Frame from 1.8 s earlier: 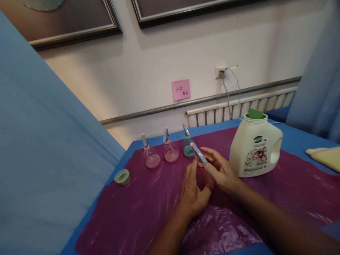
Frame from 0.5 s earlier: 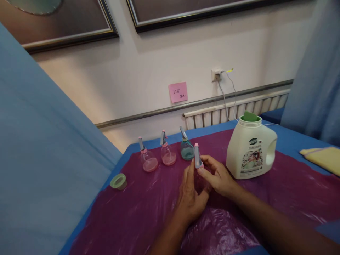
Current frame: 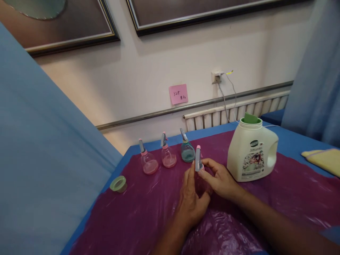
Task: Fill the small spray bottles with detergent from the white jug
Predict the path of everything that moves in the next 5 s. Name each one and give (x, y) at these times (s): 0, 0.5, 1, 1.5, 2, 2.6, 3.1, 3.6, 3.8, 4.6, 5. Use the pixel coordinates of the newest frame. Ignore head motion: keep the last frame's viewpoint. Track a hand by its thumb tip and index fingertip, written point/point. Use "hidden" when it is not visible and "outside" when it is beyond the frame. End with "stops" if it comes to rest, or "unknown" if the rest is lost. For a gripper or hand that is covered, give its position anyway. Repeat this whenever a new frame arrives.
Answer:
pink spray bottle with grey trigger head: (200, 175) (201, 175) (201, 175) (202, 175) (201, 174) (201, 175) (204, 175) (209, 176) (208, 175) stops
left hand: (208, 189)/(196, 162) (208, 189)/(199, 164) (209, 189)/(198, 162) (210, 190)/(197, 162) (210, 189)/(197, 162) (209, 186)/(195, 162) (207, 188)/(195, 163) (200, 182)/(194, 162) (205, 184)/(197, 163) (202, 182)/(202, 168) (198, 180)/(201, 172)
right hand: (198, 170)/(195, 167) (196, 172)/(200, 166) (202, 168)/(203, 160) (199, 171)/(204, 161) (199, 171)/(203, 162) (204, 172)/(204, 163) (206, 170)/(206, 161) (212, 168)/(210, 158) (213, 170)/(210, 159) (206, 174)/(207, 163) (205, 174)/(205, 164)

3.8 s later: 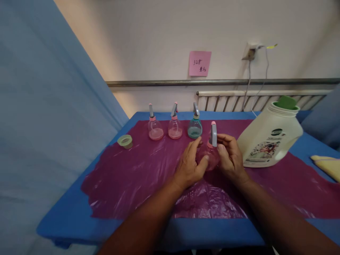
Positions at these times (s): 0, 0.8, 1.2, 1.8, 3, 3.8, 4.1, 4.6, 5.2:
left hand: (205, 157)/(202, 138) (204, 155)/(207, 143) (200, 152)/(205, 146) (190, 142)/(185, 136) (170, 138)/(187, 138) (184, 134)/(184, 151) (196, 143)/(191, 160) (200, 149)/(201, 146) (210, 160)/(204, 140)
right hand: (218, 146)/(216, 137) (209, 148)/(212, 140) (208, 148)/(210, 140) (209, 148)/(210, 140) (208, 149)/(210, 140) (208, 151)/(212, 138) (210, 154)/(216, 138) (218, 144)/(217, 138) (220, 143)/(217, 136)

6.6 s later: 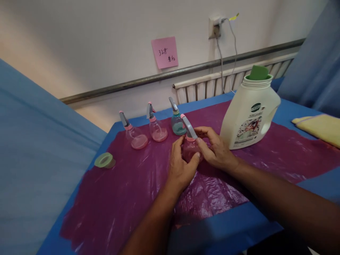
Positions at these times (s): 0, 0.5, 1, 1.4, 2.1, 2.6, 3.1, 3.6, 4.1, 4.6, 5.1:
left hand: (196, 154)/(185, 135) (189, 149)/(188, 139) (187, 149)/(188, 143) (186, 150)/(189, 147) (186, 149)/(186, 145) (186, 149)/(186, 145) (186, 149)/(185, 145) (185, 149)/(186, 145) (184, 151)/(186, 145) (184, 151)/(186, 145) (189, 154)/(187, 142)

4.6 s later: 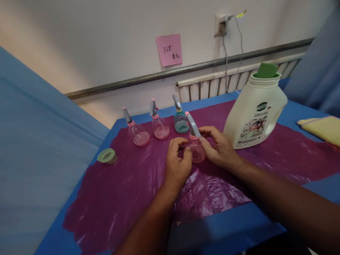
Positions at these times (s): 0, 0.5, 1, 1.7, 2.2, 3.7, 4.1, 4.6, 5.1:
pink spray bottle with grey trigger head: (195, 142) (196, 140) (197, 141) (196, 141) (189, 139) (189, 142) (189, 142) (189, 142) (187, 144)
left hand: (186, 148)/(188, 143) (191, 152)/(189, 139) (193, 153)/(191, 138) (204, 154)/(190, 135) (196, 151)/(184, 133) (184, 156)/(173, 130) (183, 155)/(174, 129) (182, 155)/(175, 129) (180, 150)/(180, 137)
right hand: (200, 139)/(196, 133) (202, 137)/(198, 131) (202, 137)/(199, 130) (202, 138)/(199, 128) (199, 143)/(193, 132) (198, 150)/(198, 124) (199, 149)/(199, 123) (198, 148)/(194, 125) (197, 144)/(192, 134)

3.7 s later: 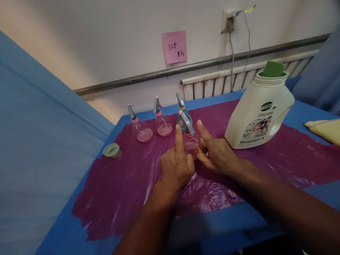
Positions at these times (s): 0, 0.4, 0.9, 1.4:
left hand: (185, 153)/(175, 127) (184, 152)/(176, 126) (183, 153)/(177, 127) (182, 147)/(181, 135)
right hand: (199, 147)/(200, 122) (200, 147)/(201, 121) (199, 146)/(196, 123) (198, 142)/(194, 132)

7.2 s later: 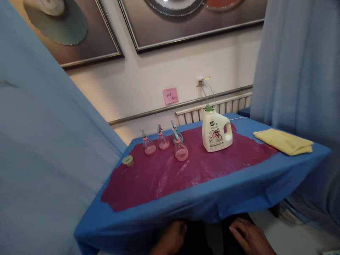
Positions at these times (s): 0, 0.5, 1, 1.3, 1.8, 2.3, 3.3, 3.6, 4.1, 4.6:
right hand: (231, 227)/(233, 235) (230, 226)/(232, 235) (230, 226)/(233, 235) (230, 226)/(233, 235) (229, 227)/(232, 236) (230, 226)/(233, 236) (215, 204)/(213, 207) (187, 146)/(187, 147) (177, 144)/(178, 136) (178, 145)/(182, 133)

